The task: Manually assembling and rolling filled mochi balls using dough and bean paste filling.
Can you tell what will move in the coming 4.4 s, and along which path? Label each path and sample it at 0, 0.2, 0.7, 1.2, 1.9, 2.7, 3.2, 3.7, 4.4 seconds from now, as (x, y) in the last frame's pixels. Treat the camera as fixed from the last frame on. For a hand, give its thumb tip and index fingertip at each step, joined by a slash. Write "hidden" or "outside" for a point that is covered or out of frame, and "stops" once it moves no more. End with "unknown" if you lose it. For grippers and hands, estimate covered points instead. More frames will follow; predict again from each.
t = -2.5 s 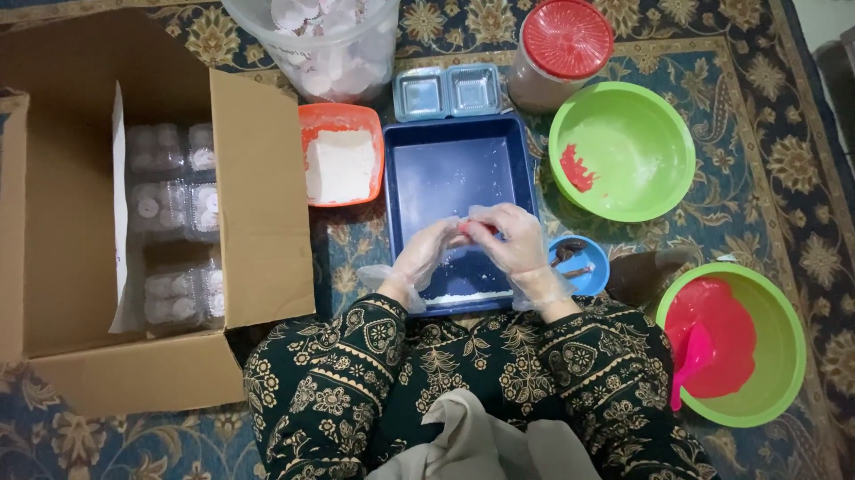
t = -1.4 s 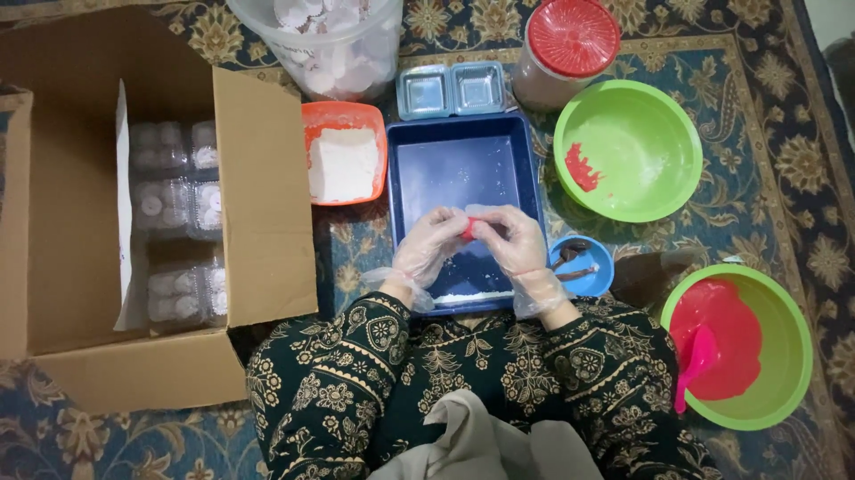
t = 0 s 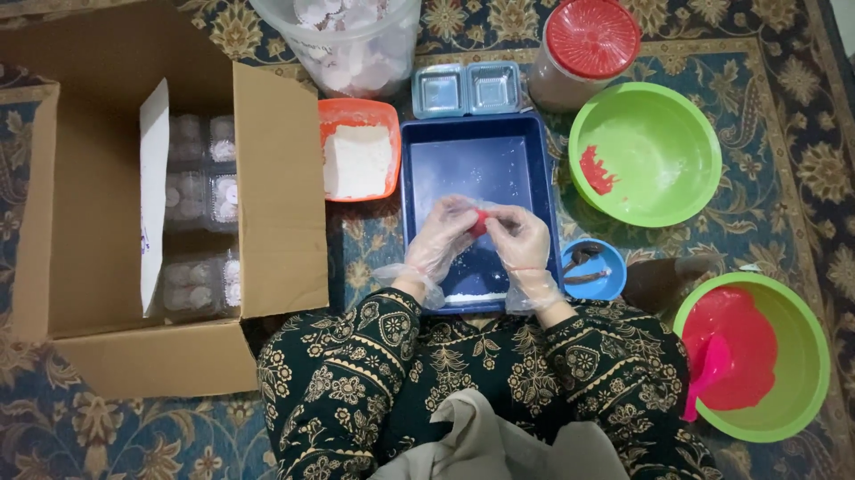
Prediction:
red mochi ball, later flour-coated: (478, 223) (476, 221) (413, 186) (365, 159) (381, 152) hidden hidden (372, 154) hidden
left hand: (483, 208)/(474, 199) (484, 217)/(480, 212) (372, 171)/(364, 158) (365, 161)/(352, 143) (376, 159)/(379, 154) (378, 157)/(372, 145) (362, 152)/(358, 159) (355, 136)/(365, 141) (372, 136)/(363, 140)
right hand: (484, 220)/(485, 213) (479, 224)/(477, 212) (485, 218)/(484, 201) (488, 216)/(484, 203) (487, 206)/(482, 196) (488, 205)/(484, 199) (488, 203)/(485, 197) (484, 201)/(482, 195) (484, 197)/(481, 192)

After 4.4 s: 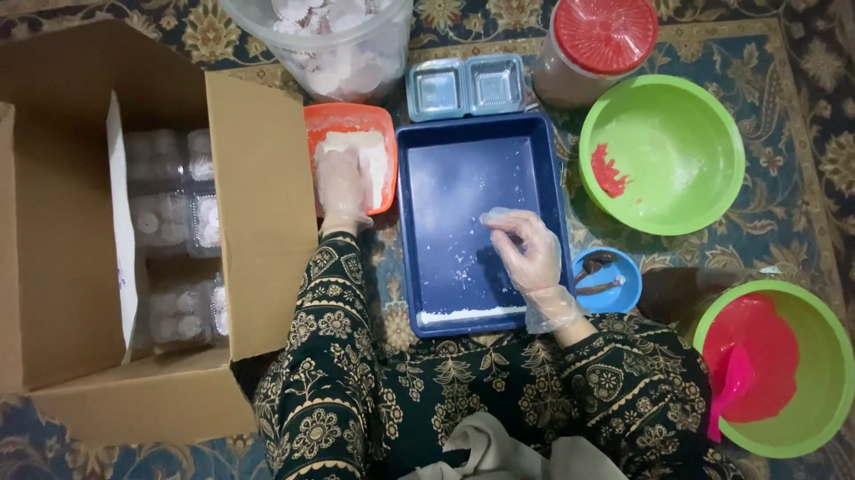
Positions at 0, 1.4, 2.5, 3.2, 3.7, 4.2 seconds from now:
red dough lump: (608, 172) (608, 172) (585, 163) (583, 160) (579, 162) (608, 133)
left hand: (365, 153)/(356, 156) (516, 167)/(507, 132) (588, 190)/(594, 188) (570, 179)/(574, 186) (581, 193)/(572, 196) (581, 197)/(580, 198)
right hand: (489, 229)/(485, 224) (606, 169)/(610, 158) (581, 185)/(576, 163) (595, 160)/(583, 156) (590, 179)/(585, 174) (637, 130)/(641, 131)

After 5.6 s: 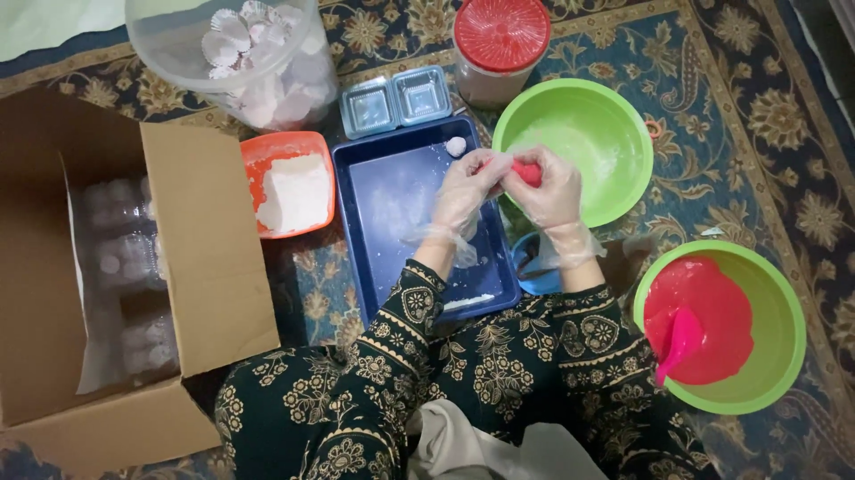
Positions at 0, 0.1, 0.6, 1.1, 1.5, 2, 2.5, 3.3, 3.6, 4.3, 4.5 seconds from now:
red dough lump: (526, 172) (516, 174) (508, 187) (452, 170) (497, 186) (619, 142) (590, 136) (513, 179) (456, 210) (433, 245) (421, 259)
small red dough scrap: hidden hidden hidden hidden hidden (545, 159) hidden hidden (549, 216) stops
left hand: (508, 158)/(506, 160) (500, 156)/(499, 162) (491, 160)/(491, 180) (425, 157)/(452, 153) (476, 178)/(482, 177) (548, 158)/(542, 159) (560, 169)/(565, 157) (513, 167)/(515, 165) (464, 209)/(463, 194) (421, 242)/(429, 238) (422, 247)/(421, 253)
right hand: (501, 173)/(514, 152) (493, 180)/(514, 140) (498, 190)/(507, 183) (515, 172)/(527, 148) (485, 186)/(496, 177) (638, 131)/(647, 124) (595, 149)/(622, 117) (499, 192)/(515, 172) (466, 221)/(484, 179) (443, 237)/(445, 213) (418, 259)/(425, 245)

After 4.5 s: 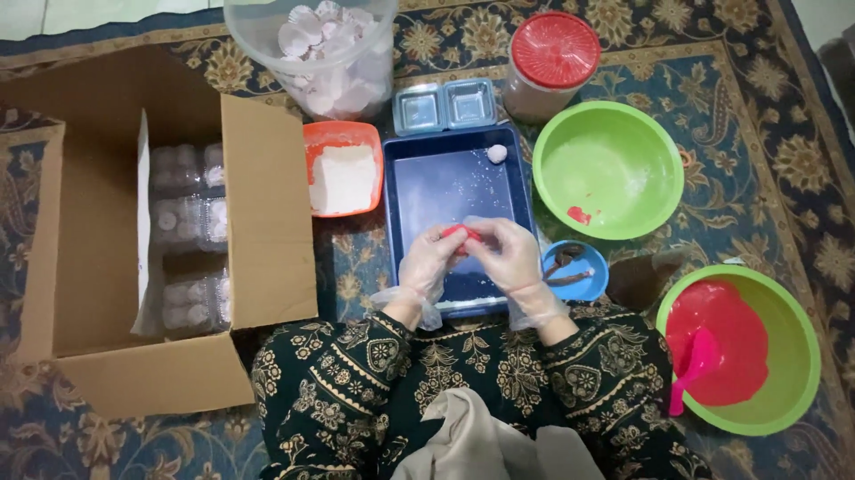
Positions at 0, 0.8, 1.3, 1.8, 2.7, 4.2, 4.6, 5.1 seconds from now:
red dough lump: (461, 239) (478, 230) (469, 233) (468, 237) (466, 235) (460, 233) (465, 235) (475, 246)
brown bean paste strip: (565, 268) (565, 268) (565, 268) (565, 268) (573, 254) (546, 243) (556, 246) (516, 241)
left hand: (464, 227)/(462, 234) (458, 213)/(467, 225) (472, 239)/(473, 220) (453, 216)/(463, 225) (460, 230)/(462, 227) (456, 224)/(455, 223) (459, 221)/(458, 225) (472, 230)/(472, 237)
right hand: (459, 238)/(466, 226) (500, 212)/(496, 212) (472, 236)/(484, 221) (472, 242)/(484, 228) (560, 265)/(565, 270) (552, 264)/(539, 242) (546, 256)/(552, 247) (503, 247)/(515, 257)

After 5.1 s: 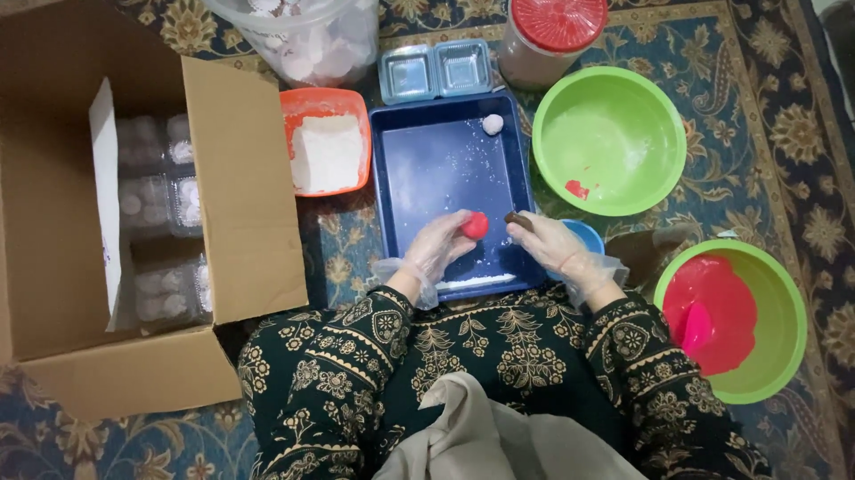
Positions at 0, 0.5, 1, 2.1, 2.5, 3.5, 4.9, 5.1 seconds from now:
red dough lump: (474, 225) (484, 226) (488, 230) (480, 221) (482, 220) (487, 223) (497, 223) (493, 227)
brown bean paste strip: (518, 220) (504, 232) (503, 231) (542, 220) (548, 221) (568, 231) stops
left hand: (472, 209)/(471, 215) (489, 239)/(487, 216) (487, 243)/(493, 216) (477, 233)/(482, 206) (476, 233)/(481, 205) (485, 231)/(489, 204) (497, 234)/(497, 219) (491, 225)/(489, 226)
right hand: (505, 227)/(515, 236) (495, 238)/(502, 248) (504, 237)/(502, 243) (535, 232)/(536, 215) (542, 238)/(535, 212) (507, 224)/(507, 221) (491, 229)/(501, 215) (491, 225)/(488, 213)

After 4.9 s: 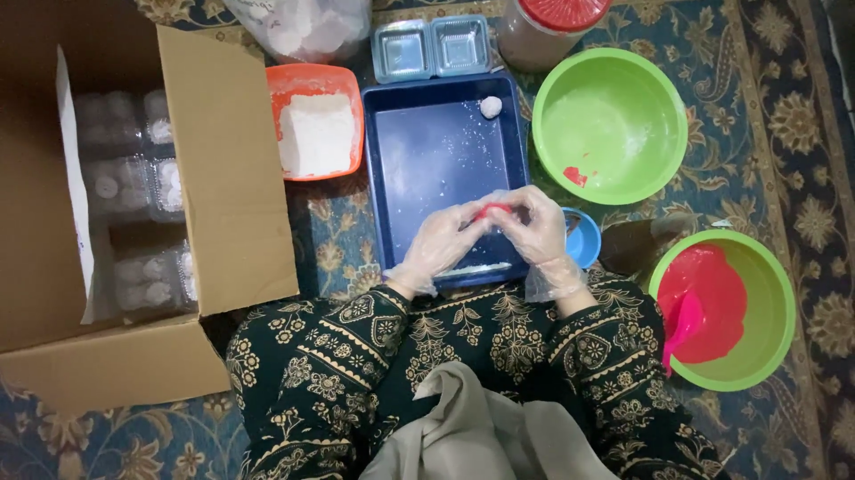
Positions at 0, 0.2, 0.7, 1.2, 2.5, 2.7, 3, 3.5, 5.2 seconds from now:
red dough lump: (493, 211) (489, 215) (493, 216) (479, 220) (480, 210) (488, 212) (481, 211) (481, 211) (323, 134)
left hand: (494, 223)/(493, 206) (488, 213)/(484, 214) (480, 209)/(483, 214) (488, 210)/(471, 206) (474, 195)/(470, 201) (472, 191)/(472, 198) (474, 195)/(479, 199) (477, 196)/(478, 192) (315, 142)/(307, 143)
right hand: (486, 217)/(497, 202) (487, 213)/(484, 201) (491, 210)/(493, 193) (479, 223)/(478, 209) (477, 215)/(484, 203) (490, 207)/(492, 204) (482, 214)/(490, 189) (485, 206)/(490, 203) (454, 213)/(459, 196)

